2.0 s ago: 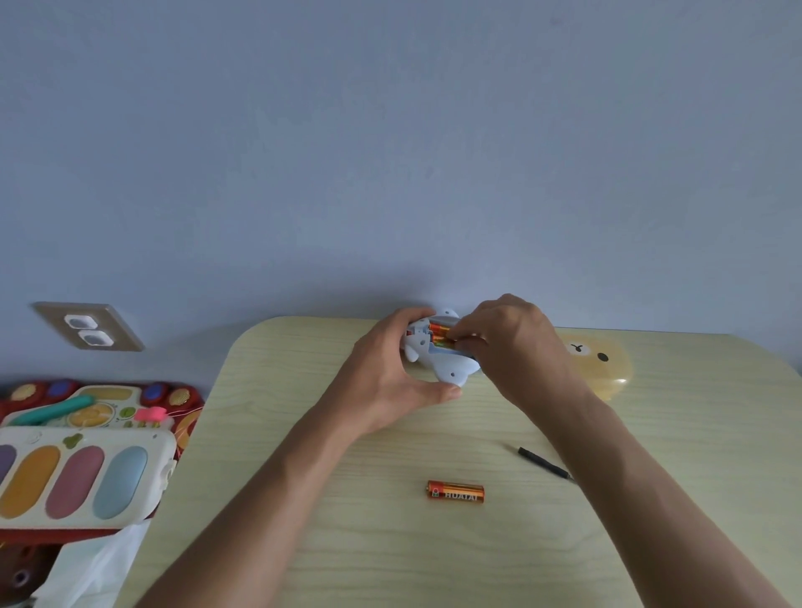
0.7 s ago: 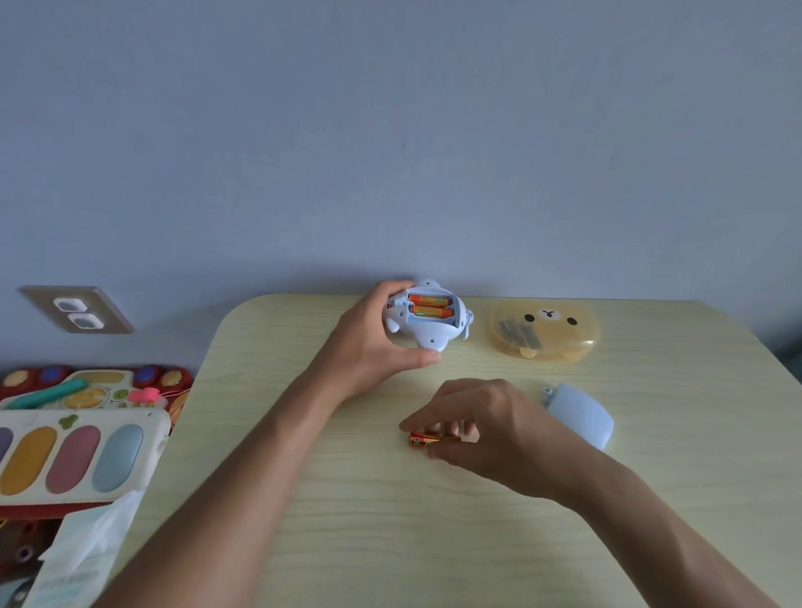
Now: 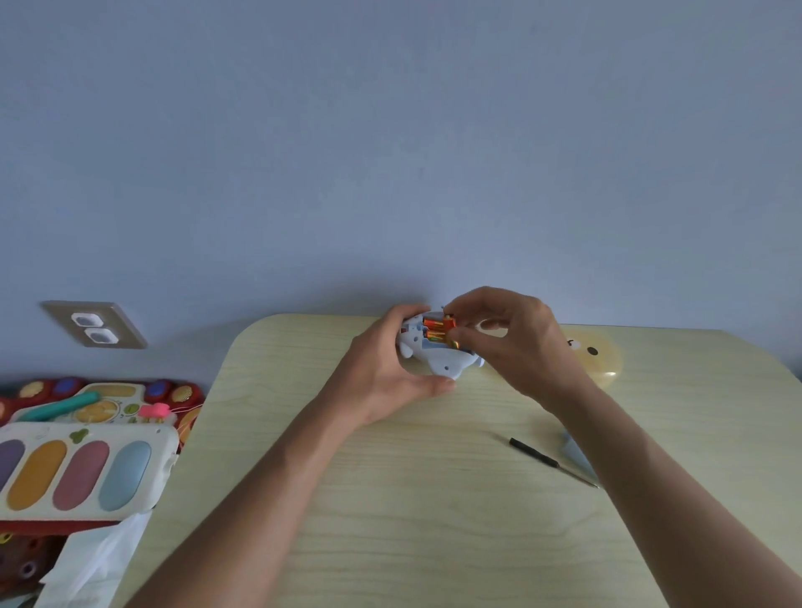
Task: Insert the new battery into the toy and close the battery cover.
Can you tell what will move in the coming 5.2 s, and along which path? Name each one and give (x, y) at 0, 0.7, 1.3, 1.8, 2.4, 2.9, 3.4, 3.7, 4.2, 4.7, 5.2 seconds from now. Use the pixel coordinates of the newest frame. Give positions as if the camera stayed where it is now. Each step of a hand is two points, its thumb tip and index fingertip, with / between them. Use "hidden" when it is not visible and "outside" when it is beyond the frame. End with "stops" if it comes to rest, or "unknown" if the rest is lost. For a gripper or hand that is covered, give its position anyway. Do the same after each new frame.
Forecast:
orange AA battery: (446, 330) (435, 345) (434, 346) (447, 346) (446, 347) hidden hidden hidden hidden hidden hidden
light blue battery cover: (575, 454) (575, 454) (575, 454) (575, 454) (616, 443) (453, 327) (450, 328) (453, 332) stops
left hand: (452, 386)/(430, 310) (450, 390)/(432, 312) (451, 390)/(436, 307) (454, 389)/(437, 314) (454, 390)/(438, 316) (454, 388)/(439, 327) (456, 386)/(438, 317) stops
right hand: (457, 332)/(448, 316) (441, 342)/(429, 342) (445, 340)/(431, 341) (570, 428)/(571, 406) (592, 461)/(595, 422) (440, 347)/(441, 312) (445, 348)/(441, 315) (454, 339)/(418, 315) (453, 345)/(421, 326) (467, 377)/(455, 329) (463, 379)/(452, 334)

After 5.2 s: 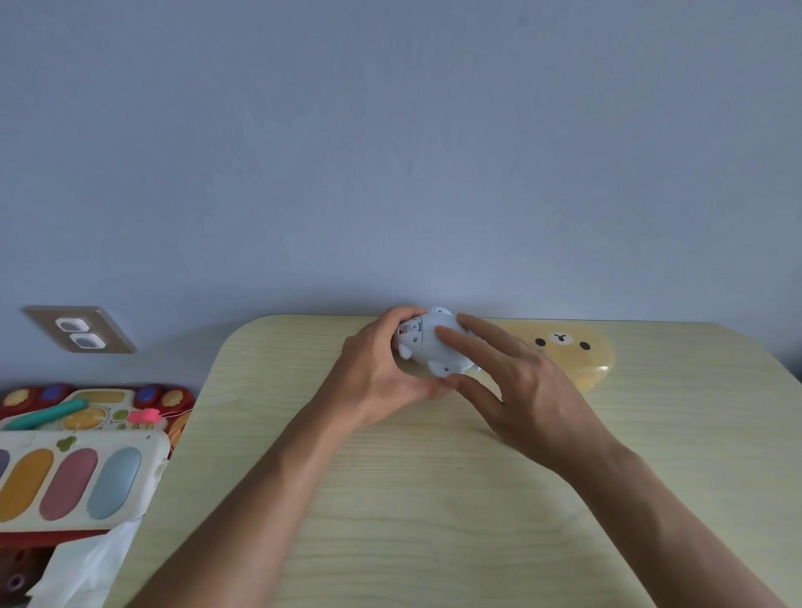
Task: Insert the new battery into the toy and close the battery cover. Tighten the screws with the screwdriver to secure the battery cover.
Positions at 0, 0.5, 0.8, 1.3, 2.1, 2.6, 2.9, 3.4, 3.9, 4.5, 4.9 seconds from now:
small black screwdriver: (543, 457) (543, 457) (526, 451) (522, 381) (427, 288) (403, 291) (419, 294) (415, 297) (420, 303) stops
left hand: (457, 386)/(431, 317) (453, 390)/(433, 318) (451, 389)/(431, 319) (454, 387)/(432, 321) (455, 384)/(428, 320) (464, 389)/(435, 330) (424, 276)/(414, 245) (416, 268)/(426, 263) (424, 275)/(431, 259) (434, 281)/(441, 260) (428, 279)/(438, 261)
right hand: (455, 376)/(443, 331) (508, 371)/(502, 345) (522, 457)/(518, 430) (523, 393)/(527, 389) (446, 283)/(435, 276) (405, 296)/(403, 287) (416, 290)/(420, 292) (431, 294)/(420, 294) (424, 303)/(416, 295) (426, 299)/(421, 298) (430, 299)/(421, 294)

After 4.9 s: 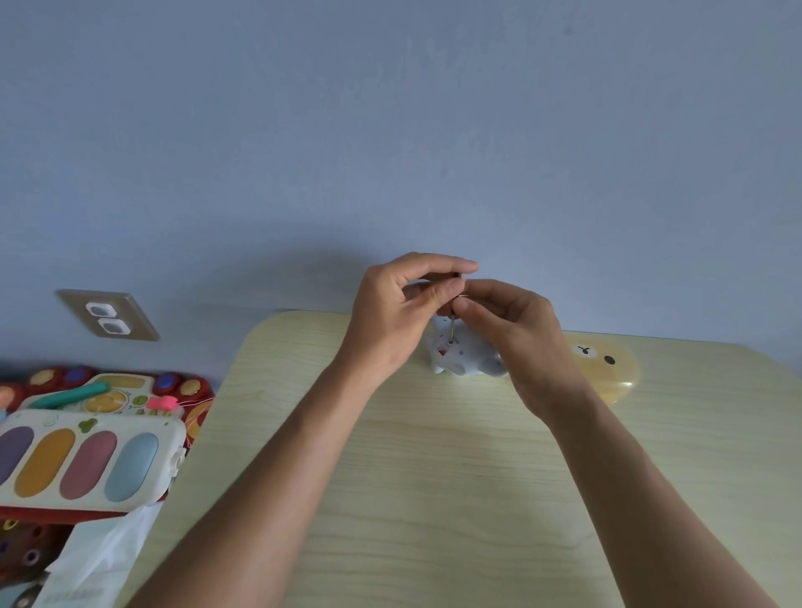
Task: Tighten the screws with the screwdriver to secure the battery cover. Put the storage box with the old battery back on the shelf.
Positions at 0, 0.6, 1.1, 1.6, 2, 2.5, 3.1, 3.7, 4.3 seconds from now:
light blue animal toy: (462, 351) (462, 351) (477, 345) (432, 331) (432, 331) (432, 331) (432, 331) hidden hidden
small black screwdriver: (455, 307) (468, 300) (539, 289) (692, 363) (651, 368) outside hidden hidden hidden
yellow bear-face storage box: (600, 366) (600, 366) (600, 366) (600, 366) (632, 369) outside hidden hidden hidden
left hand: (456, 284)/(467, 267) (452, 287)/(471, 253) (485, 345)/(478, 313) (591, 386)/(543, 300) (575, 405)/(532, 347) (724, 312)/(668, 227) unknown
right hand: (456, 305)/(447, 299) (450, 305)/(466, 313) (535, 287)/(526, 289) (670, 369)/(658, 349) (589, 390)/(613, 380) (779, 295)/outside unknown

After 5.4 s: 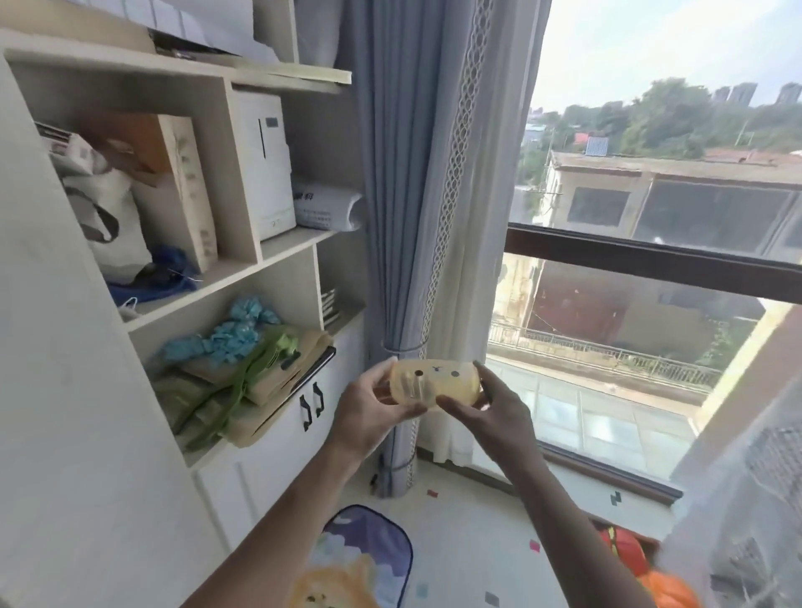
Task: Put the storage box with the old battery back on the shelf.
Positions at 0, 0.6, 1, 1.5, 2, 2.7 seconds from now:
small black screwdriver: hidden (446, 268) (387, 232) (322, 218) (305, 218) hidden
yellow bear-face storage box: (434, 382) (421, 266) (366, 235) (306, 220) (291, 224) (289, 228)
left hand: (429, 415)/(392, 362) (422, 283)/(388, 265) (371, 250)/(330, 237) (309, 235)/(294, 221) (295, 238)/(269, 229) (291, 239)/(279, 229)
right hand: (442, 399)/(464, 363) (425, 276)/(434, 263) (371, 240)/(371, 231) (307, 228)/(307, 220) (295, 231)/(295, 229) (292, 234)/(292, 229)

